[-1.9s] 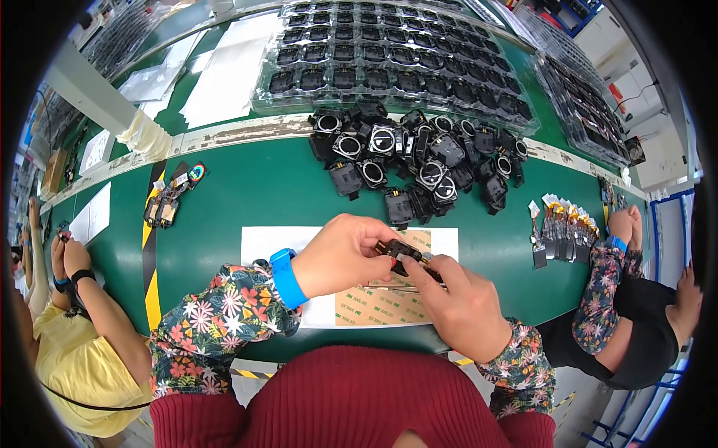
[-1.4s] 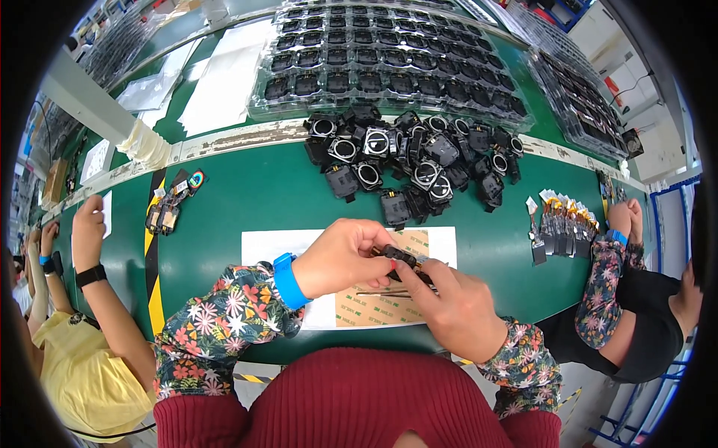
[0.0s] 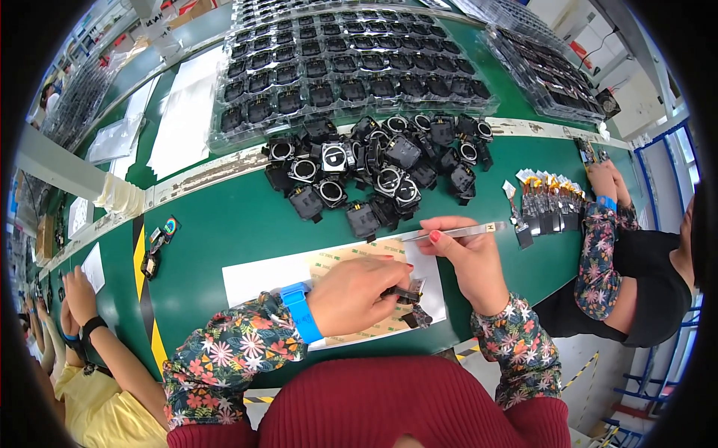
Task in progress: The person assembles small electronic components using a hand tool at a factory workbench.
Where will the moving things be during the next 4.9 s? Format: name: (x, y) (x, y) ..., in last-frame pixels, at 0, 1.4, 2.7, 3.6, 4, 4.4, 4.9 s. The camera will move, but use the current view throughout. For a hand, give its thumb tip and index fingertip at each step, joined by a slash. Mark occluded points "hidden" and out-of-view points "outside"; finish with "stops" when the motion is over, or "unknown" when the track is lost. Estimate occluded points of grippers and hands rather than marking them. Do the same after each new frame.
metal tweezers: (451, 233) (462, 256) (417, 262) (372, 308) (499, 214) (512, 204) (421, 289)
black plastic housing: (397, 292) (388, 250) (365, 240) (152, 271) stops
flex cable with battery and black tab: (416, 311) (416, 260) (388, 261) (174, 250) stops
black plastic housing: (362, 220) (362, 220) (362, 220) (362, 220) (348, 241) (379, 253) (384, 260)
flex cable with battery and black tab: (517, 216) (517, 216) (517, 216) (517, 216) (517, 216) (516, 217) (397, 262)
small tan adhesive square: hidden (393, 261) hidden (153, 273) stops
left hand: (390, 297)/(397, 285) (393, 257)/(389, 248) (367, 253)/(379, 234) (317, 227)/(320, 209) (338, 247)/(359, 228) (377, 258)/(387, 256) (380, 274)/(394, 264)
right hand: (434, 234)/(428, 225) (433, 255)/(431, 246) (413, 264)/(423, 243) (388, 297)/(370, 277) (505, 221)/(510, 214) (520, 210)/(522, 206) (423, 274)/(412, 260)

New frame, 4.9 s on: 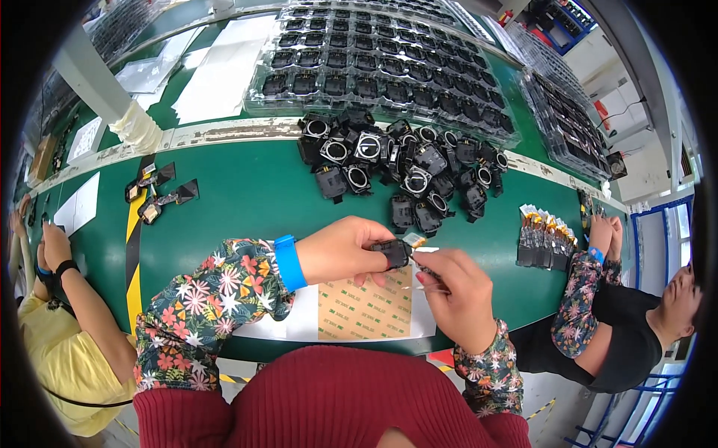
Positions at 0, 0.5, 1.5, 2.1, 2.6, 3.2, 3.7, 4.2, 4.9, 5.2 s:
metal tweezers: (424, 287) (421, 297) (399, 304) (396, 306) (396, 309) (394, 314) (492, 264) (452, 235) (463, 226) (446, 228)
black plastic housing: (390, 254) (395, 262) (387, 258) (388, 258) (390, 260) (388, 257) (383, 241) (378, 293) stops
flex cable with battery and black tab: (417, 251) (402, 252) (412, 256) (421, 255) (428, 262) (428, 267) (425, 246) (419, 318) (421, 321) (421, 325)
left hand: (386, 265)/(399, 259) (388, 266)/(401, 258) (384, 267)/(392, 261) (378, 269)/(391, 259) (381, 271)/(394, 257) (383, 262)/(391, 258) (385, 243)/(388, 238) (368, 292)/(383, 286) (372, 295)/(383, 290) (372, 298)/(384, 294)
right hand: (428, 274)/(422, 257) (430, 281)/(418, 259) (427, 292)/(400, 268) (420, 297)/(399, 266) (421, 300)/(404, 264) (415, 299)/(402, 268) (488, 258)/(461, 263) (431, 245)/(430, 239) (447, 229)/(440, 225) (423, 239)/(418, 227)

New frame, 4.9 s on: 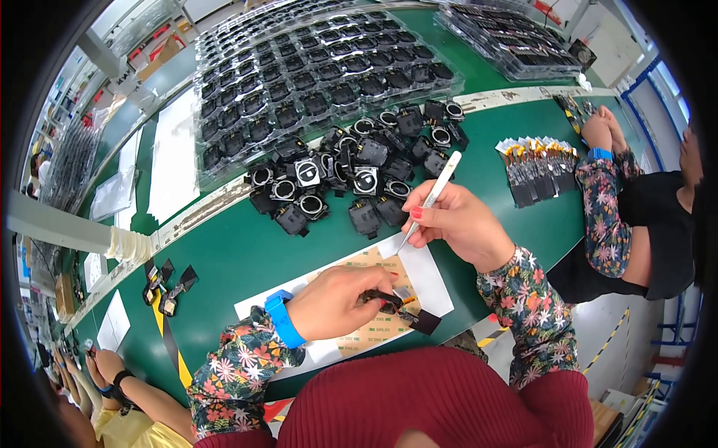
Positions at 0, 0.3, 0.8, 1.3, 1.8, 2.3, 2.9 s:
metal tweezers: (430, 202) (416, 211) (441, 187) (433, 219) (436, 237) (432, 287) hidden
black plastic housing: (383, 299) (382, 303) (379, 296) (365, 233) (370, 233) (366, 236) (368, 245)
flex cable with battery and black tab: (416, 317) (416, 319) (413, 318) (395, 218) (399, 220) (402, 232) (405, 240)
small tan adhesive square: (390, 262) (388, 261) (404, 240) (363, 249) (365, 248) (370, 245) hidden
left hand: (372, 303)/(381, 295) (374, 306)/(383, 298) (372, 301)/(383, 292) (364, 242)/(361, 236) (367, 243)/(366, 235) (367, 244)/(367, 237) (366, 256)/(368, 244)
right hand: (414, 213)/(408, 211) (397, 232)/(388, 222) (427, 195)/(421, 194) (408, 224)/(407, 214) (398, 241)/(396, 231) (399, 269)/(382, 265) (384, 246)/(382, 229)

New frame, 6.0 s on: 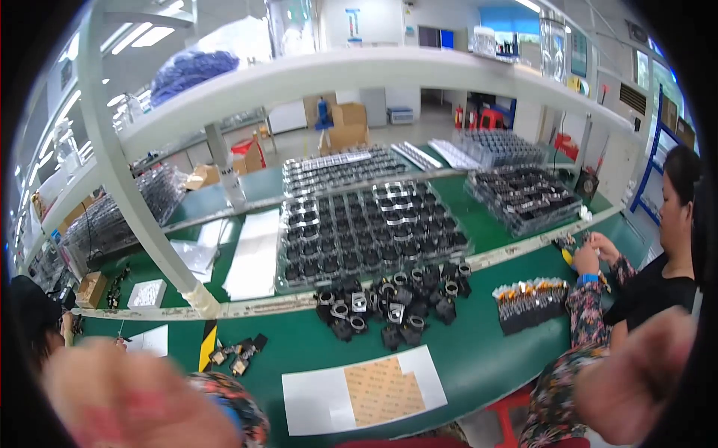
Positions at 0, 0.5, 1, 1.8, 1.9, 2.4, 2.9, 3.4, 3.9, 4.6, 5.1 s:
metal tweezers: hidden hidden hidden (442, 275) (435, 282) (439, 272) (492, 306) (489, 287) (402, 369) (391, 379) (466, 324)
black plastic housing: (341, 329) (341, 329) (341, 329) (341, 329) (341, 329) (340, 329) (340, 328) (378, 337) (384, 347) (384, 350) (387, 367)
flex cable with battery and black tab: (504, 312) (504, 312) (504, 312) (504, 312) (504, 312) (504, 312) (499, 310) (494, 308) (395, 337) (403, 353) (412, 369)

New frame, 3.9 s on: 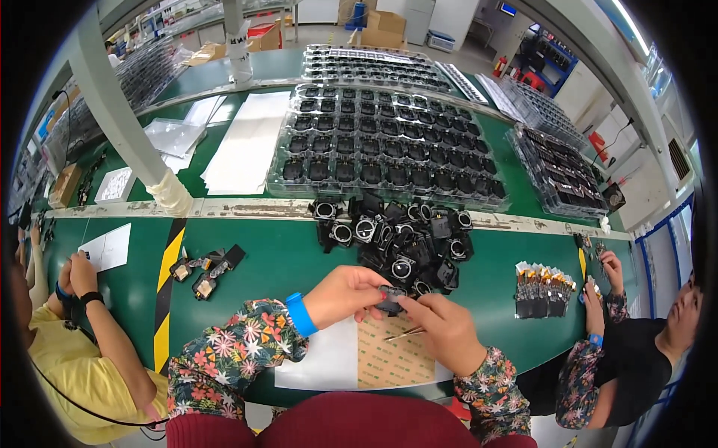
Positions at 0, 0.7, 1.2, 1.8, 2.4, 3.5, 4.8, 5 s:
metal tweezers: (406, 334) (391, 344) (500, 309) (458, 307) (483, 297) (429, 362) (375, 356) (365, 361)
black plastic housing: (390, 299) (390, 303) (392, 328) (401, 355) (403, 342) (398, 302) (256, 277) (215, 269)
flex cable with battery and black tab: (411, 295) (414, 315) (419, 340) (424, 377) (425, 363) (419, 310) (287, 274) (221, 252)
small tan adhesive square: hidden hidden hidden (425, 341) (439, 323) (400, 312) (259, 282) hidden
left hand: (384, 296)/(393, 294) (381, 306)/(389, 300) (389, 329)/(393, 321) (393, 354)/(399, 347) (397, 343)/(403, 337) (400, 308)/(396, 302) (260, 283)/(260, 268) (221, 286)/(217, 265)
right hand: (418, 320)/(406, 300) (413, 331)/(396, 309) (491, 306)/(465, 304) (444, 317)/(445, 313) (484, 293)/(477, 287) (416, 341)/(414, 333) (389, 353)/(384, 343) (381, 361)/(371, 345)

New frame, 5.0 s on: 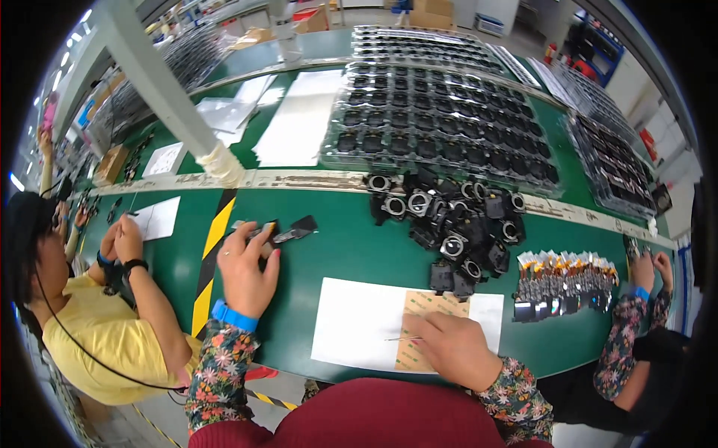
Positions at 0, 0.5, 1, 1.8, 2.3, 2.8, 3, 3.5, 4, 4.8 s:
metal tweezers: (406, 338) (411, 343) (517, 280) (481, 334) (446, 343) (436, 346) (441, 346) (504, 308) (490, 299) (516, 303)
black plastic housing: (442, 276) (442, 276) (420, 237) (449, 309) (445, 309) (438, 307) (438, 310) (439, 343) (438, 341) (446, 294)
flex cable with battery and black tab: (523, 291) (523, 291) (528, 268) (470, 302) (461, 304) (455, 307) (454, 307) (451, 368) (448, 370) (474, 310)
small tan adhesive square: hidden hidden hidden hidden hidden hidden hidden hidden (463, 343) (453, 310)
left hand: (269, 253)/(265, 232) (409, 277)/(432, 266) (423, 284)/(436, 279) (438, 314)/(453, 303) (435, 318)/(448, 308) (433, 316)/(441, 310) (429, 315)/(436, 311) (429, 341)/(442, 337) (428, 339)/(442, 334) (444, 302)/(444, 295)
right hand: (422, 341)/(414, 322) (429, 339)/(427, 328) (520, 288)/(531, 285) (485, 311)/(480, 297) (471, 337)/(457, 313) (462, 340)/(450, 316) (466, 341)/(453, 316) (494, 311)/(487, 310) (476, 308)/(473, 312) (510, 300)/(506, 285)

